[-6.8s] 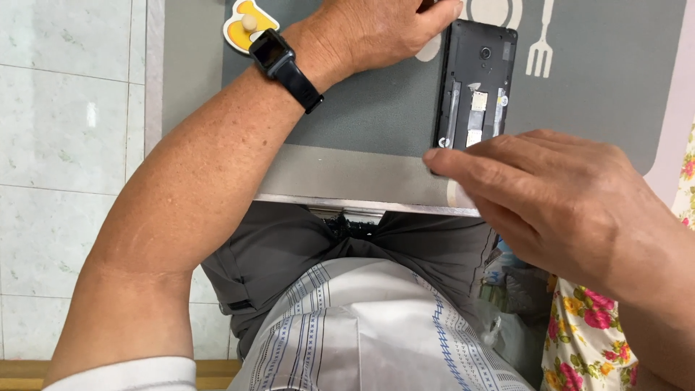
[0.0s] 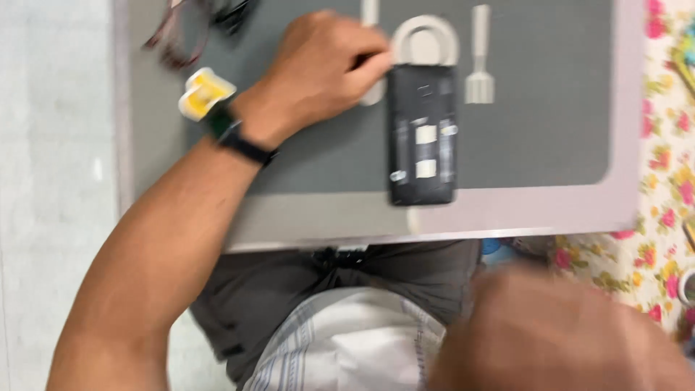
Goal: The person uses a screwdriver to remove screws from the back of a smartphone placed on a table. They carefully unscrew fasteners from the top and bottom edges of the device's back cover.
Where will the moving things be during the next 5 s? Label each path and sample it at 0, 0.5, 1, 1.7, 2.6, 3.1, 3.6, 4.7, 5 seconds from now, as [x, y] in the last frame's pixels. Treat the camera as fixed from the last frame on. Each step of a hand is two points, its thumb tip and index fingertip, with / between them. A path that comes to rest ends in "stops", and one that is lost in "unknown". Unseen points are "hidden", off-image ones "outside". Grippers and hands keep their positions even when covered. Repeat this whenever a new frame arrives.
small gold precision screwdriver: hidden [649, 74] outside outside outside [487, 55] stops
left hand: [385, 55]/[365, 69] [399, 24]/[397, 40] [400, 41]/[400, 59] [402, 44]/[397, 62] [400, 26]/[400, 48] [390, 16]/[387, 38] [394, 5]/[353, 38] [395, 12]/[378, 41] [396, 11]/[377, 40]
right hand: [599, 276]/[531, 305] outside/[683, 143] outside outside outside [497, 33]/[503, 12] [493, 31]/[503, 8] [490, 35]/[507, 3] [491, 41]/outside

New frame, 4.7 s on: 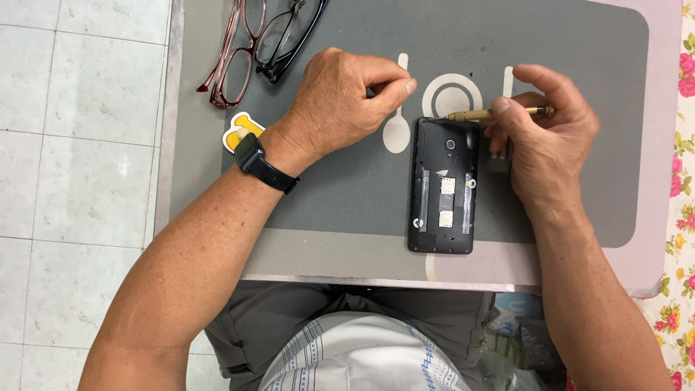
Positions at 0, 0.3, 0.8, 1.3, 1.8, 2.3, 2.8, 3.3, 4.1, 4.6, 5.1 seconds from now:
small gold precision screwdriver: [491, 113] [491, 114] [489, 114] [488, 114] [443, 106] [438, 106] [437, 105] [435, 109] hidden hidden hidden
left hand: [406, 82]/[389, 105] [406, 82]/[388, 105] [407, 82]/[388, 105] [405, 82]/[390, 105] [405, 82]/[386, 108] [404, 83]/[375, 105] [405, 81]/[383, 105] [402, 79]/[371, 102] [406, 75]/[379, 99] unknown
right hand: [496, 100]/[513, 72] [497, 105]/[520, 67] [496, 107]/[517, 67] [493, 108]/[514, 66] [462, 94]/[419, 63] [458, 93]/[412, 62] [460, 81]/[416, 55] [461, 85]/[419, 67] [460, 90]/[477, 102] unknown

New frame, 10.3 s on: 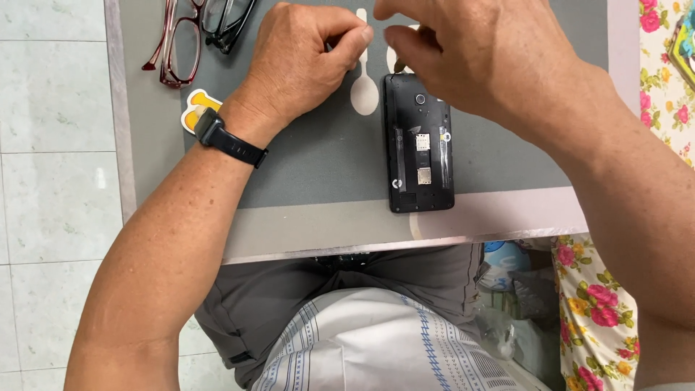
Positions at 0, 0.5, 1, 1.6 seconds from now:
small gold precision screwdriver: [410, 48] [415, 38] [413, 43] [419, 33]
right hand: [415, 28]/[394, 15] [424, 32]/[445, 41] [426, 35]/[468, 50] [425, 31]/outside

